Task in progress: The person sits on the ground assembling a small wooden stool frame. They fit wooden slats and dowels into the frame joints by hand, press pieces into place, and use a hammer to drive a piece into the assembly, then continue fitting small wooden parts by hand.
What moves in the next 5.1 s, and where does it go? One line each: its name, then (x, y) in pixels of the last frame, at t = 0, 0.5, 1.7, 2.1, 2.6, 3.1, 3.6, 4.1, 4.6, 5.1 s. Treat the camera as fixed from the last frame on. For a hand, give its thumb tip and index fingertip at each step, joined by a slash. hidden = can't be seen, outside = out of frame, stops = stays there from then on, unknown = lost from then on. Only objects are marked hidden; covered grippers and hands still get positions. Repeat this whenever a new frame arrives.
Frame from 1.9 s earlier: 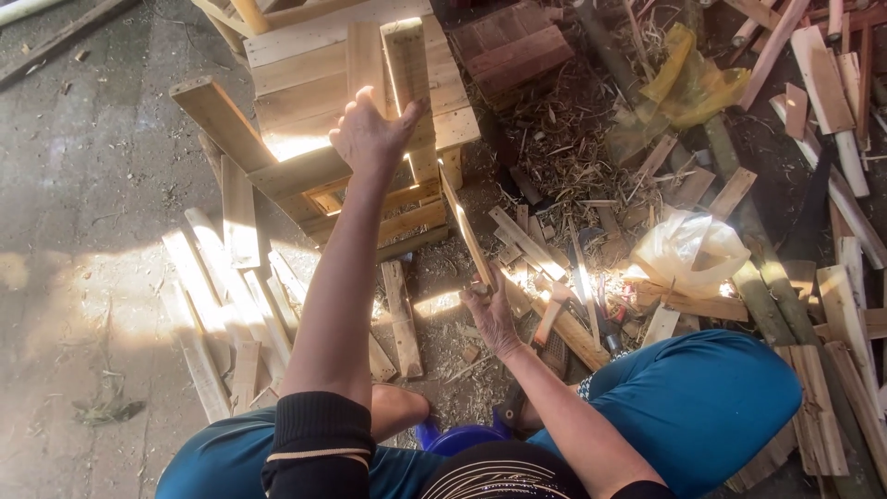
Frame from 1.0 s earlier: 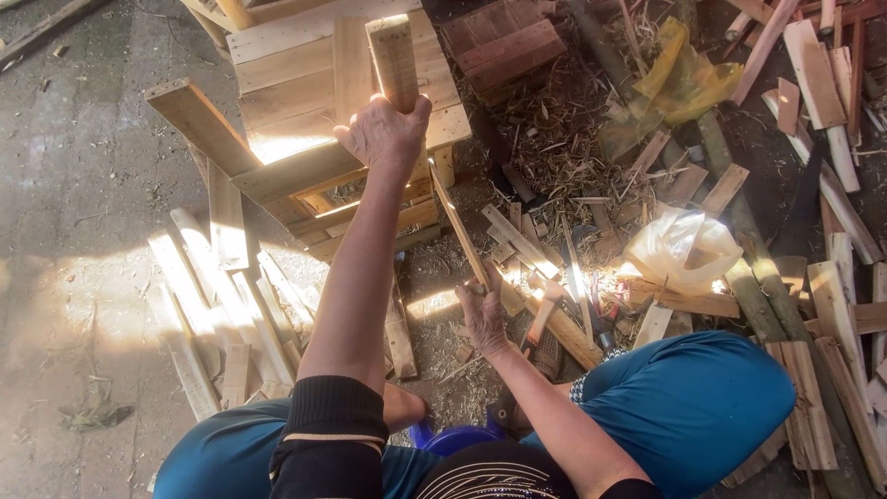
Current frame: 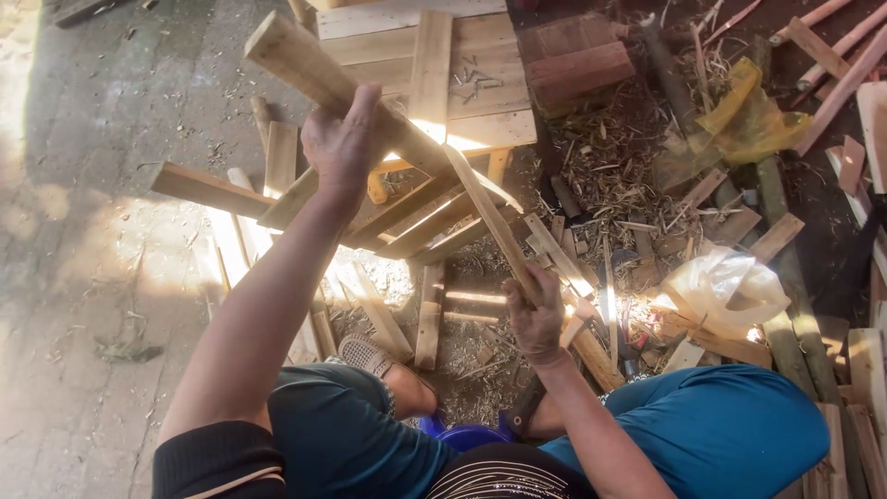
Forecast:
wooden stool frame with projecting slat: (371, 187) (381, 203) (397, 218) (398, 215) (395, 212) (397, 210) stops
left hand: (376, 84)/(363, 108) (321, 169)/(322, 172) (499, 277)/(497, 286) (495, 275)/(504, 286) (491, 270)/(497, 284) stops
right hand: (500, 285)/(521, 264) (492, 281)/(500, 261) (477, 287)/(486, 270) (475, 296)/(504, 254) (482, 293)/(499, 276) (471, 311)/(489, 281) (485, 312)/(488, 307) (494, 318)/(493, 308) (494, 305)/(498, 291) (486, 306)/(502, 290)

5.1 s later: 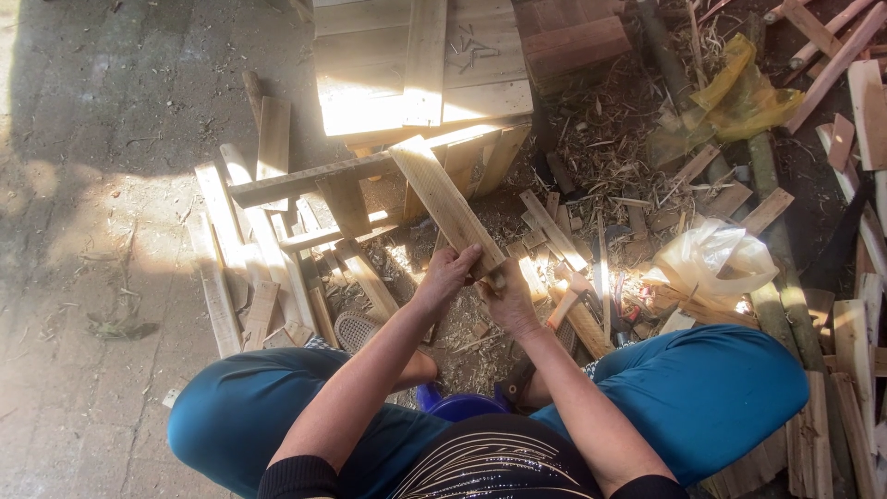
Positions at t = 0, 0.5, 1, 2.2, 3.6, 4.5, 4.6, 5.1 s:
left hand: (482, 245)/(486, 261) (482, 250)/(482, 264) (487, 257)/(488, 262) (485, 251)/(482, 266) (482, 251)/(479, 253) (482, 245)/(478, 245) stops

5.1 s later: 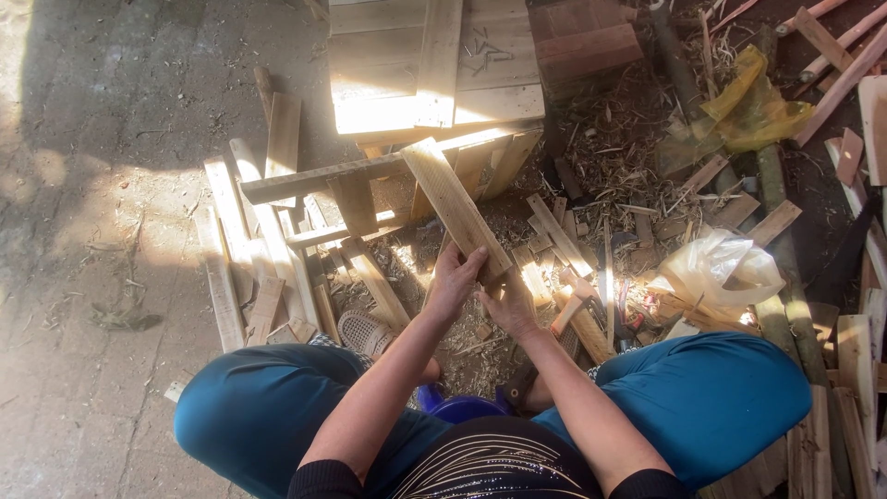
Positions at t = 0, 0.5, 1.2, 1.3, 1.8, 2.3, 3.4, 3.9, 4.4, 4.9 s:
short wooden leg piece: (499, 283) (499, 284) (499, 287) (499, 287) (498, 289) (497, 287) (498, 286) (521, 285) (533, 299) (529, 312)
left hand: (486, 247)/(482, 244) (490, 249)/(486, 243) (496, 255)/(487, 249) (495, 256)/(487, 250) (497, 258)/(489, 250) (492, 255)/(486, 251) (492, 254)/(486, 248) (474, 249)/(472, 243) (464, 245)/(464, 240) (460, 249)/(462, 242)
right hand: (465, 291)/(489, 278) (485, 279)/(496, 277) (483, 288)/(485, 283) (485, 288)/(483, 282) (482, 290)/(482, 285) (472, 287)/(495, 267) (469, 285)/(494, 265) (517, 283)/(529, 265) (533, 299)/(502, 285) (526, 303)/(498, 291)

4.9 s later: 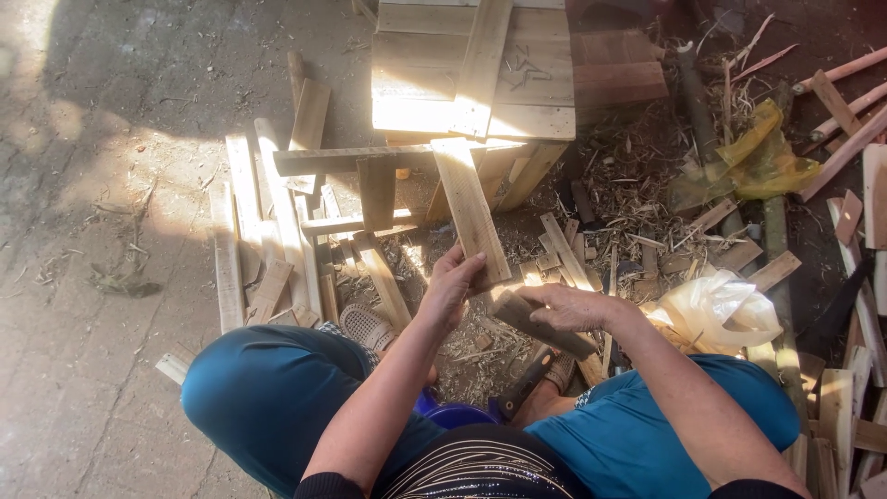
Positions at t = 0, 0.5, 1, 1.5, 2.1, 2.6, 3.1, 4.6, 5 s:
short wooden leg piece: (541, 324) (514, 319) (532, 321) (513, 310) (503, 312) (504, 300) (504, 299) (506, 302) (509, 305)
left hand: (483, 254)/(483, 247) (481, 263)/(473, 241) (508, 293)/(465, 243) (515, 293)/(467, 247) (483, 277)/(482, 263) (493, 276)/(492, 262) (493, 276)/(492, 264) (496, 282)/(493, 264) (497, 289)/(495, 267)
right hand: (539, 316)/(512, 300) (510, 309)/(498, 302) (508, 313)/(495, 304) (508, 332)/(515, 291) (505, 332)/(509, 301) (487, 314)/(498, 292) (472, 308)/(492, 298) (478, 299)/(476, 284) (481, 296)/(478, 289)

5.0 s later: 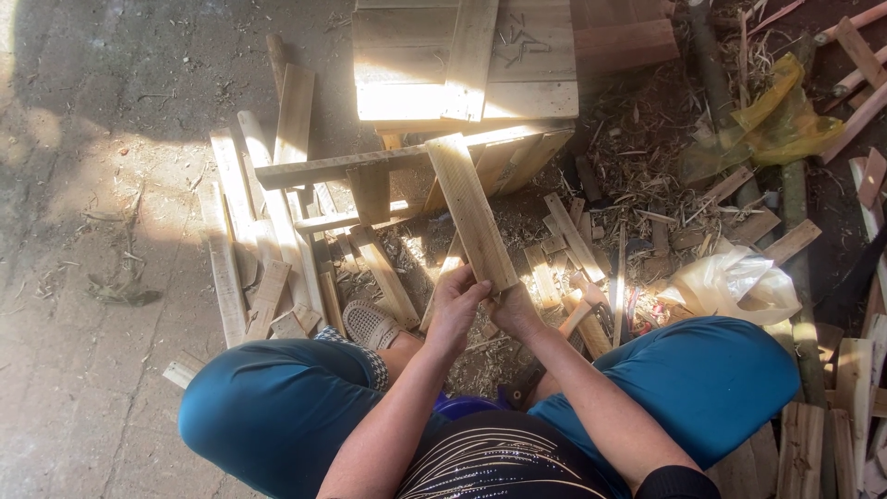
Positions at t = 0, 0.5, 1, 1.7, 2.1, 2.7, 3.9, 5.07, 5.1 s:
wooden stool frame with projecting slat: (413, 169) (416, 176) (417, 176) (417, 180) (417, 183) (429, 178) (433, 148) (482, 123) (482, 122)
short wooden leg piece: (506, 297) (505, 302) (505, 299) hidden hidden hidden (477, 296) (510, 264) (508, 264)
left hand: (493, 283)/(489, 260) (492, 293)/(488, 264) (493, 290)/(487, 264) (469, 262)/(420, 238) (396, 199)/(369, 195) (407, 195)/(374, 192) (444, 131)/(456, 81) (441, 120)/(449, 98) (440, 120)/(449, 96)
right hand: (477, 289)/(475, 280) (476, 289)/(478, 271) (500, 294)/(495, 260) (480, 273)/(484, 265) (478, 273)/(482, 270) (490, 278)/(493, 266) (523, 279)/(508, 279) (564, 247)/(550, 254) (563, 246)/(549, 253)

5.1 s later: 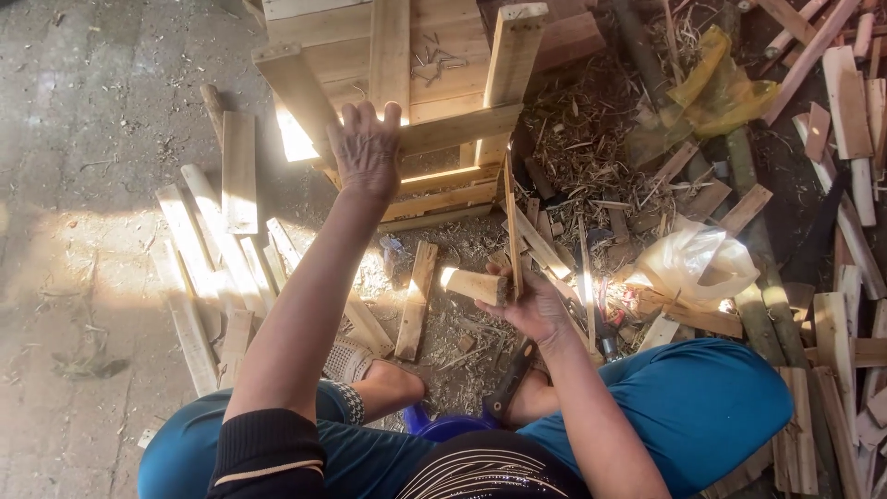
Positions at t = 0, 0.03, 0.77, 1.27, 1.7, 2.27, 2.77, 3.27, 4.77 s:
wooden stool frame with projecting slat: (423, 150) (422, 149) (406, 149) stops
short wooden leg piece: (474, 286) (472, 285) (478, 287) (489, 292) (491, 290) (480, 283) (481, 288) (480, 288) (488, 286)
left hand: (384, 151)/(386, 130) (383, 151)/(385, 129) (450, 299)/(476, 260) (485, 305)/(488, 279) (480, 306)/(497, 284) (480, 290)/(484, 281) (486, 303)/(493, 282) (494, 301)/(492, 278) (498, 298)/(499, 280)
right hand: (524, 261)/(513, 269) (523, 260)/(511, 268) (511, 254)/(500, 264) (510, 253)/(489, 268) (522, 253)/(497, 267) (518, 258)/(500, 268) (509, 259)/(492, 266) (506, 259)/(490, 263) (516, 258)/(487, 262)

